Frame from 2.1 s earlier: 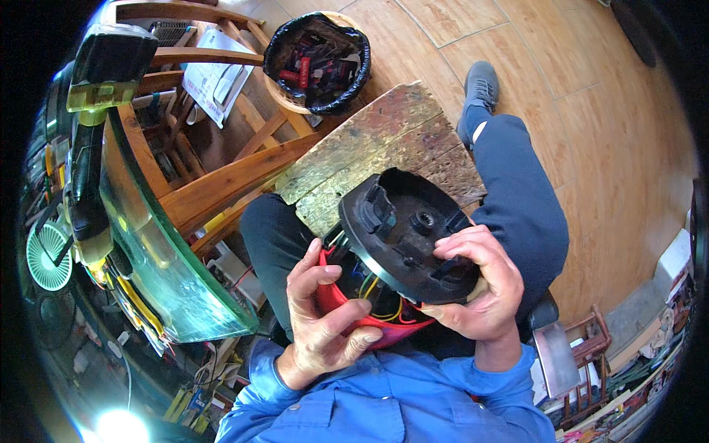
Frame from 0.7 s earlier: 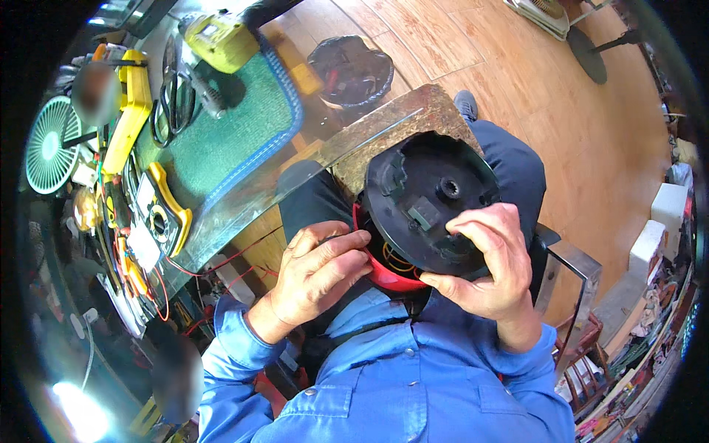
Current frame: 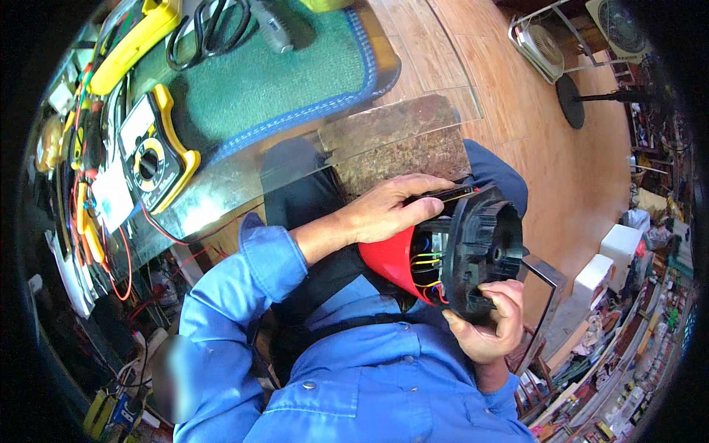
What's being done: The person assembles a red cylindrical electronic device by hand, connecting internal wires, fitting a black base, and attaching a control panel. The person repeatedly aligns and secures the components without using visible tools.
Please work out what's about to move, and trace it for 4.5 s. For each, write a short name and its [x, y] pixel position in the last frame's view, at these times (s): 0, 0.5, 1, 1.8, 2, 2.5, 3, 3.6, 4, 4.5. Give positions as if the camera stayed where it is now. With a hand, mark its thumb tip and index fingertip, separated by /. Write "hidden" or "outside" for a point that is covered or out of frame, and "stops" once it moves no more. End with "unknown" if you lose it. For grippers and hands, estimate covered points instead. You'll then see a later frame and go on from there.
red blender housing with control panel: [401, 250] [410, 260] [397, 259] [480, 287] [476, 286] [478, 283] [479, 281] [484, 284] [492, 296] [486, 281]
round black motor cover: [483, 255] [480, 283] [476, 259] [543, 263] [540, 261] [553, 257] [570, 261] [563, 258] [566, 273] [569, 258]
left hand: [437, 207]/[449, 187] [429, 259]/[450, 215] [419, 229]/[440, 196] [482, 221]/[505, 201] [471, 212]/[494, 195] [475, 208]/[484, 197] [482, 195]/[488, 189] [492, 194]/[500, 189] [480, 216]/[490, 213] [453, 225]/[487, 208]
right hand: [441, 312]/[483, 293] [440, 338]/[477, 328] [442, 323]/[476, 309] [528, 327]/[562, 304] [526, 320]/[559, 300] [527, 312]/[565, 280] [540, 304]/[578, 272] [537, 302]/[578, 275] [534, 311]/[578, 293] [530, 291]/[580, 270]

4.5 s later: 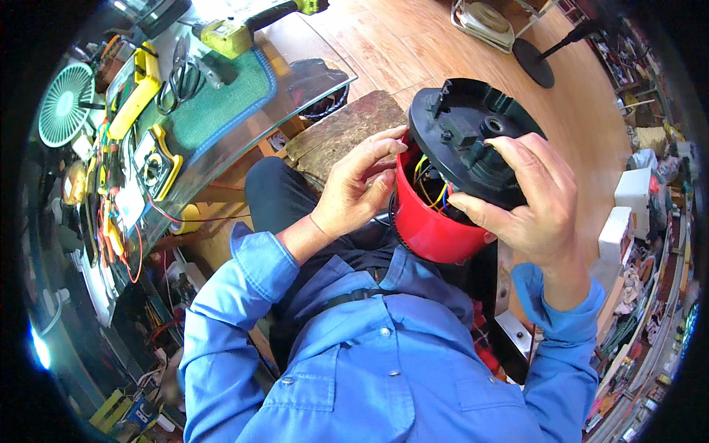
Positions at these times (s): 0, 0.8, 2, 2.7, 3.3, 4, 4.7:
red blender housing with control panel: [438, 219] [439, 217] [437, 227] [436, 226] [433, 228] [409, 211] [427, 204]
round black motor cover: [476, 144] [484, 148] [463, 148] [473, 157] [483, 173] [500, 179] [531, 165]
left hand: [386, 176]/[404, 149] [390, 180]/[416, 157] [396, 210]/[423, 194] [395, 212]/[418, 187] [408, 227]/[424, 212] [409, 269]/[427, 232] [441, 262]/[464, 224]
right hand: [460, 197]/[490, 146] [469, 206]/[501, 156] [462, 213]/[482, 158] [469, 229]/[495, 172] [478, 246]/[507, 196] [502, 251]/[529, 208] [534, 260]/[568, 199]

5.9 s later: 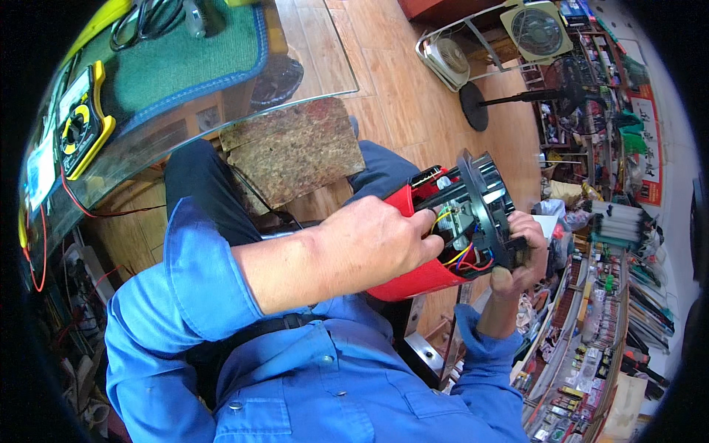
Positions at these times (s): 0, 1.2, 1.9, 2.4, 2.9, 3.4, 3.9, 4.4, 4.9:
red blender housing with control panel: [415, 246] [422, 250] [422, 250] [426, 249] [419, 263] [422, 264] [425, 257] [399, 259] [415, 261]
round black motor cover: [487, 208] [491, 203] [493, 198] [486, 194] [483, 225] [488, 228] [490, 219] [473, 243] [485, 233]
left hand: [400, 264]/[413, 242] [408, 268]/[423, 234] [413, 267]/[433, 232] [401, 267]/[418, 228] [391, 275]/[416, 257] [400, 279]/[428, 254] [401, 271]/[429, 247] [382, 289]/[410, 282] [391, 276]/[429, 264]
right hand: [492, 274]/[515, 234] [505, 248]/[520, 224] [512, 246]/[522, 217] [496, 243]/[512, 207] [485, 292]/[508, 250] [494, 289]/[515, 248] [495, 275]/[518, 239] [470, 300]/[504, 279] [488, 297]/[510, 263]

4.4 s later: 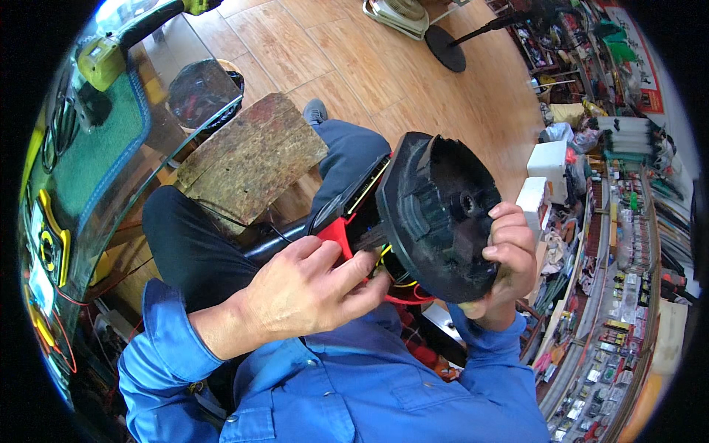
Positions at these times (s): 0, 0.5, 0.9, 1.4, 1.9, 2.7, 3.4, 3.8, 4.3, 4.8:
red blender housing with control panel: [360, 253] [376, 251] [383, 252] [380, 260] [351, 252] [310, 250] [349, 260] [317, 261] [322, 259] [327, 257]
round black motor cover: [439, 216] [452, 199] [447, 200] [456, 211] [441, 217] [402, 262] [429, 263] [387, 276] stops
left hand: [350, 289]/[376, 277] [354, 274]/[391, 253] [356, 285]/[381, 253] [352, 288]/[372, 269] [308, 195]/[323, 183] [327, 201]/[340, 197] [339, 203]/[343, 198] [327, 203]/[341, 197] [331, 205]/[345, 197] [332, 201]/[347, 196]
right hand: [449, 286]/[489, 252] [470, 279]/[497, 227] [448, 271]/[486, 232] [468, 281]/[496, 240] [440, 282]/[481, 251] [406, 342]/[430, 310] [474, 266]/[463, 202] [434, 274]/[446, 203] [407, 295]/[400, 263] [410, 285]/[406, 256]

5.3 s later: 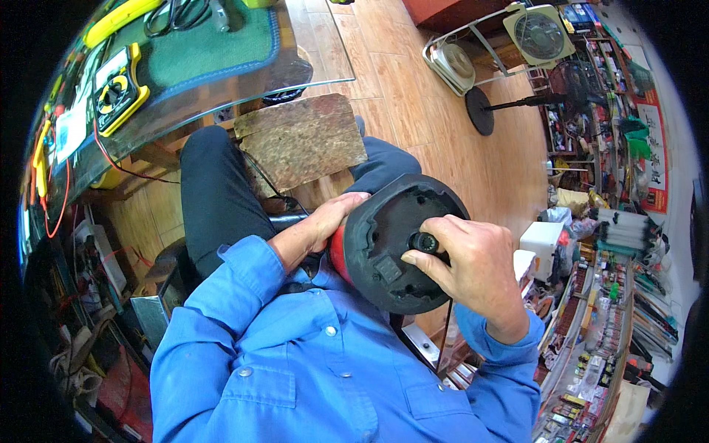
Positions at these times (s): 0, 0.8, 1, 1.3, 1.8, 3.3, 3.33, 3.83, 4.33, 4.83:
red blender housing with control panel: [343, 246] [363, 249] [364, 248] [372, 246] [382, 246] [365, 249] [361, 248] [366, 249] [371, 249] [376, 250]
round black motor cover: [408, 244] [420, 245] [422, 245] [441, 243] [452, 239] [438, 259] [434, 258] [397, 250] [378, 250] [445, 268]
left hand: [365, 196]/[376, 199] [372, 197]/[382, 205] [373, 196]/[383, 206] [377, 198]/[384, 201] [380, 198]/[384, 200] [375, 204]/[377, 202] [373, 203]/[377, 202] [360, 200]/[371, 200] [356, 202]/[371, 205] [374, 207]/[376, 201]
right hand: [413, 262]/[429, 237] [434, 264]/[442, 237] [437, 264]/[443, 238] [455, 261]/[459, 232] [468, 257]/[470, 225] [440, 276]/[479, 212] [437, 275]/[476, 210] [404, 273]/[446, 198] [389, 274]/[429, 198] [445, 288]/[488, 227]

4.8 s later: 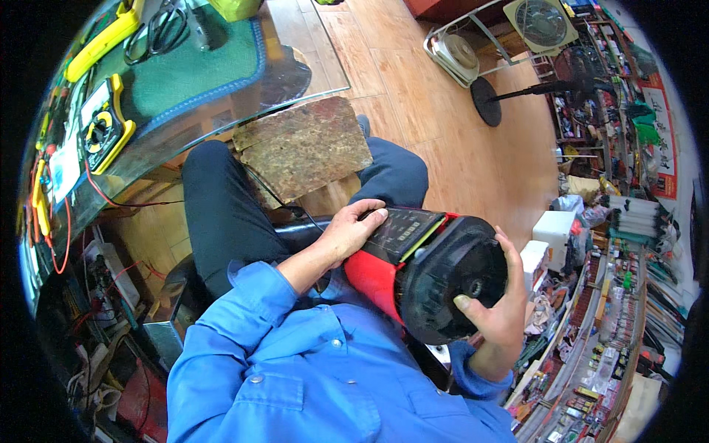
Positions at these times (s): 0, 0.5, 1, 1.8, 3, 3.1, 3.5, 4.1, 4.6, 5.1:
red blender housing with control panel: [385, 257] [411, 271] [408, 269] [387, 262] [394, 260] [394, 261] [396, 254] [399, 257] [407, 251] [408, 231]
round black motor cover: [454, 279] [487, 297] [484, 295] [442, 305] [449, 299] [453, 297] [450, 298] [462, 290] [485, 265] [500, 235]
left hand: [381, 213]/[383, 206] [390, 225]/[383, 213] [386, 224]/[391, 215] [372, 214]/[383, 211] [375, 213]/[388, 213] [376, 213]/[389, 213] [375, 208]/[388, 205] [381, 209]/[393, 214] [383, 204]/[394, 214] [369, 178]/[375, 177]
right hand: [454, 300]/[498, 234] [493, 311]/[505, 255] [490, 312]/[502, 251] [472, 304]/[494, 258] [480, 301]/[498, 249] [483, 299]/[499, 247] [482, 304]/[503, 243] [490, 292]/[503, 240] [508, 266]/[506, 217] [518, 223]/[500, 191]

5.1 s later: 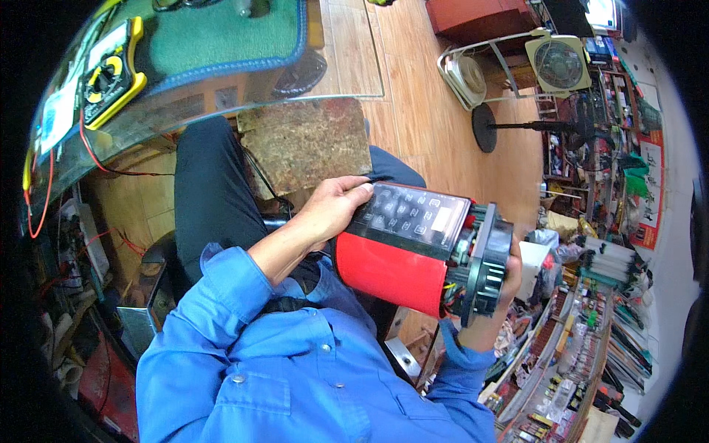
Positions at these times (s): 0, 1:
red blender housing with control panel: [399, 246] [332, 169]
round black motor cover: [487, 264] [395, 161]
left hand: [370, 187]/[374, 186] [290, 156]/[264, 140]
right hand: [507, 255]/[494, 222] [390, 137]/[380, 127]

